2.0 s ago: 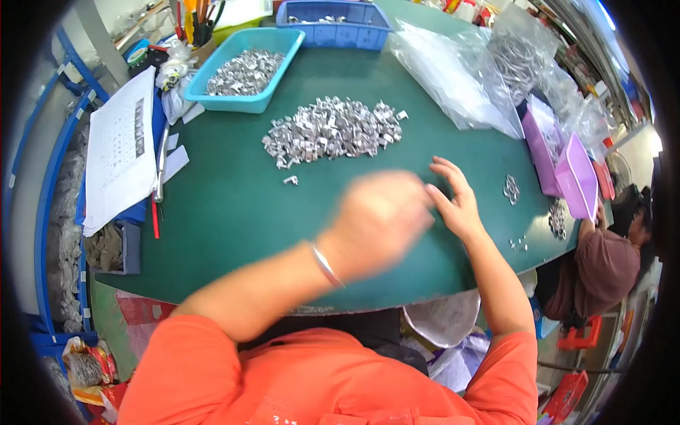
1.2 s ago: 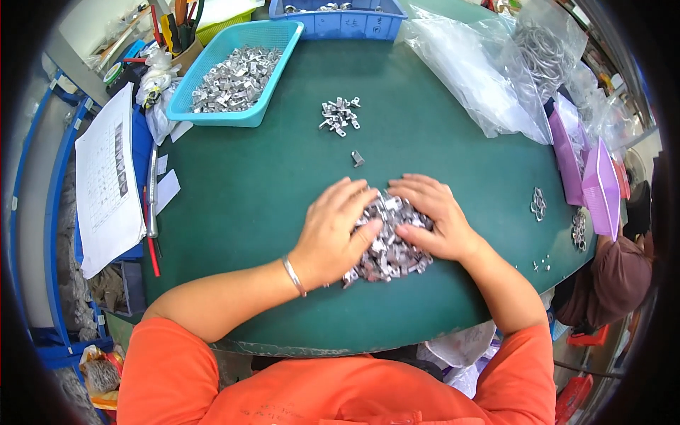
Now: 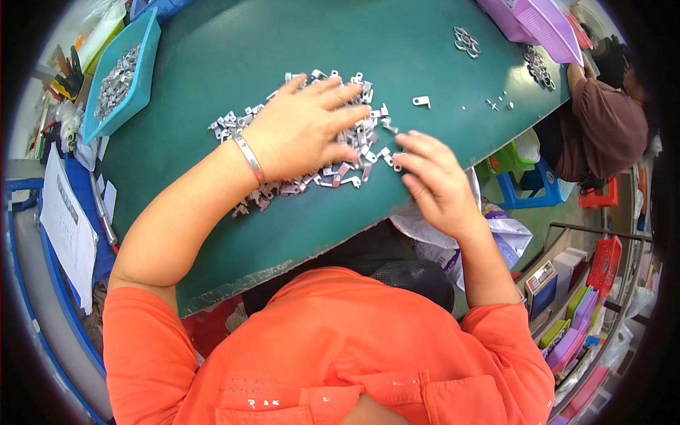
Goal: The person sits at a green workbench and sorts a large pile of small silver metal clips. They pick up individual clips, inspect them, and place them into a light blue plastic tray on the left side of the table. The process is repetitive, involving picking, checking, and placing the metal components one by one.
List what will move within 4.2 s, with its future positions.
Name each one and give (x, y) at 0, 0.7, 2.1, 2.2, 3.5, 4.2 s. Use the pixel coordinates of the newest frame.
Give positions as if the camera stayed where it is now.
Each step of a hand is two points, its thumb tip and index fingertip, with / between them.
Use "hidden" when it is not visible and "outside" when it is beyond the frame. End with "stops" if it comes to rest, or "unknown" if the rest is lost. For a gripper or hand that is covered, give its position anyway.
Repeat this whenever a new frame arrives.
left hand: (345, 153)/(366, 109) (231, 157)/(220, 133) (228, 161)/(220, 137) (229, 161)/(220, 137) (231, 158)/(223, 136) (232, 156)/(222, 135)
right hand: (408, 177)/(399, 159) (405, 173)/(415, 165) (423, 177)/(422, 163) (424, 182)/(425, 172) (404, 145)/(404, 137) (436, 180)/(435, 175)

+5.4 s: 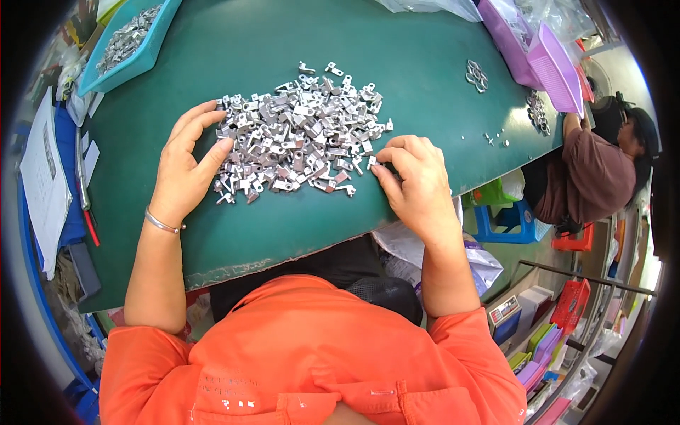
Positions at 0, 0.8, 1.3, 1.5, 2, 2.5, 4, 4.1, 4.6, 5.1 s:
silver metal clip: hidden hidden hidden hidden hidden hidden (408, 158) (428, 155) (425, 178) (425, 177)
left hand: (226, 142)/(221, 116) (223, 142)/(220, 117) (258, 181)/(244, 107) (272, 199)/(272, 122) (269, 195)/(264, 118) (265, 193)/(265, 118) (268, 193)/(260, 119) stops
right hand: (380, 167)/(385, 159) (390, 194)/(393, 173) (347, 183)/(356, 137) (375, 180)/(379, 161) (380, 155)/(382, 141) (443, 197)/(441, 187) (411, 161)/(419, 154) (427, 160)/(434, 155) (445, 181)/(447, 173) (435, 150)/(439, 137)

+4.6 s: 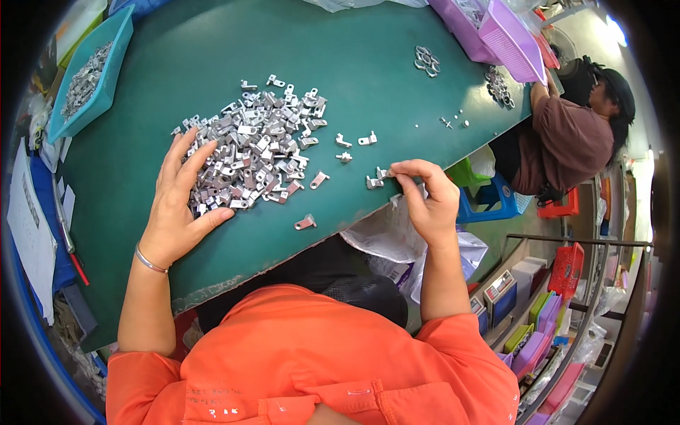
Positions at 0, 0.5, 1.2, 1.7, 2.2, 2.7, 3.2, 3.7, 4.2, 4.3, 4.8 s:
silver metal clip: (368, 139) (368, 139) (404, 156) hidden hidden hidden hidden hidden hidden hidden hidden
silver metal clip: (343, 140) (343, 140) (343, 140) (360, 147) hidden hidden hidden hidden hidden hidden hidden
silver metal clip: (343, 157) (343, 157) (343, 157) (343, 157) (368, 152) hidden hidden hidden hidden hidden hidden
left hand: (228, 213)/(213, 144) (231, 212)/(211, 143) (228, 213)/(212, 144) (230, 212)/(218, 145) (227, 214)/(215, 146) (227, 202)/(211, 140) (302, 232)/(301, 227) (276, 220)/(282, 213) (330, 207)/(331, 186) (333, 198)/(332, 182) (317, 170)/(314, 167)
right hand: (405, 173)/(405, 165) (391, 143)/(392, 131) (410, 153)/(406, 145) (369, 146)/(365, 143) (374, 144)/(368, 142) (386, 196)/(381, 187) (309, 196)/(302, 184) (337, 187)/(335, 176) (351, 184)/(355, 170) (352, 185)/(355, 171) (356, 169)/(350, 155)

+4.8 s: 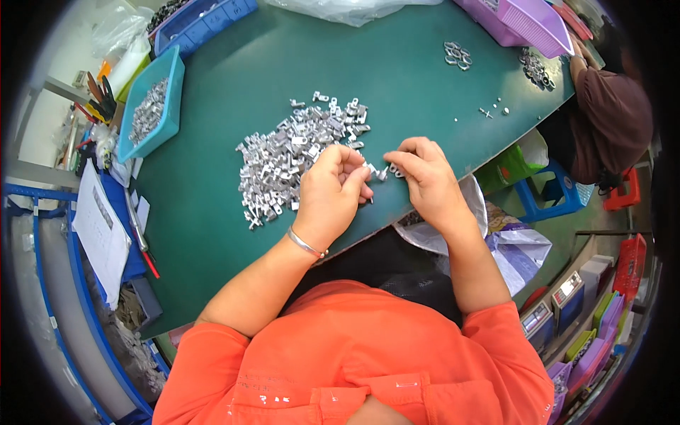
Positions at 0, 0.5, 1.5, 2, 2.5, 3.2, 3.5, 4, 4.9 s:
pile of small silver metal clips: (297, 152) (297, 152) (298, 139) (291, 139) stops
silver metal clip: hidden hidden hidden hidden (338, 177) (338, 198) (351, 210) (354, 207) hidden
left hand: (366, 171)/(363, 168) (347, 197)/(356, 180) (316, 158)/(318, 133) (356, 194)/(352, 182) (334, 186)/(331, 176) (332, 200)/(335, 190) (341, 209)/(343, 201) (345, 198)/(343, 185) (319, 175)/(318, 163)
right hand: (403, 167)/(394, 155) (398, 173)/(396, 160) (371, 167)/(370, 153) (381, 164)/(382, 159) (388, 178)/(386, 174) (372, 167)/(371, 158) (385, 186)/(380, 175) (385, 177)/(385, 172) (443, 211)/(444, 205)

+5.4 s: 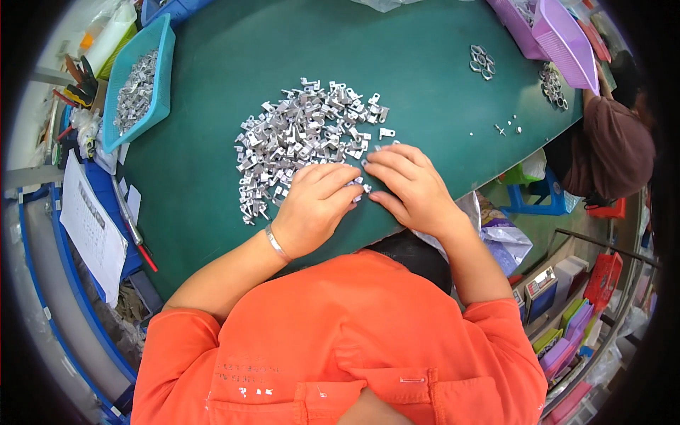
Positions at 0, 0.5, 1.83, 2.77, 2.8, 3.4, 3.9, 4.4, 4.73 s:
silver metal clip: hidden hidden hidden hidden hidden (377, 207) (214, 79) hidden hidden
left hand: (349, 203)/(357, 190) (335, 179)/(340, 172) (283, 112)/(277, 92) (320, 175)/(327, 159) (333, 185)/(341, 166) (367, 212)/(367, 198) (213, 94)/(200, 89) (282, 150)/(277, 128) (363, 221)/(361, 203)
right hand: (377, 195)/(372, 168) (432, 183)/(431, 168) (421, 183)/(420, 171) (408, 180)/(410, 175) (409, 181)/(409, 176) (396, 193)/(390, 184) (402, 194)/(399, 194) (393, 201)/(397, 198) (403, 173)/(402, 159)

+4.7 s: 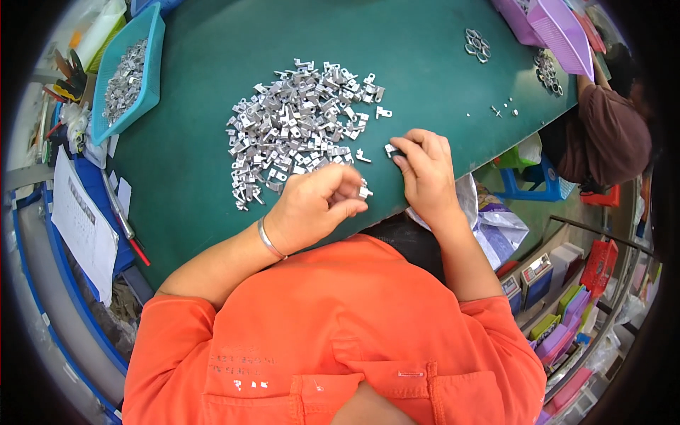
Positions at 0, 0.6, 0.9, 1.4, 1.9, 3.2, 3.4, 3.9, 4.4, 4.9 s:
silver metal clip: (391, 150) (365, 200) hidden hidden hidden hidden hidden hidden hidden hidden
left hand: (360, 205)/(357, 186) (355, 224)/(347, 207) (347, 218)/(343, 206) (352, 205)/(351, 197) (345, 177)/(349, 163) (327, 200)/(333, 190) (335, 183)/(334, 164) (324, 183)/(322, 175) (330, 190)/(330, 177) (332, 218)/(330, 210)
right hand: (400, 156)/(398, 141) (378, 200)/(379, 199) (369, 185)/(369, 175) (375, 187)/(372, 179) (383, 172)/(384, 172) (389, 174)/(384, 163) (380, 170)/(373, 163) (367, 153)/(367, 145) (376, 169)/(382, 166) (347, 167)/(346, 157)

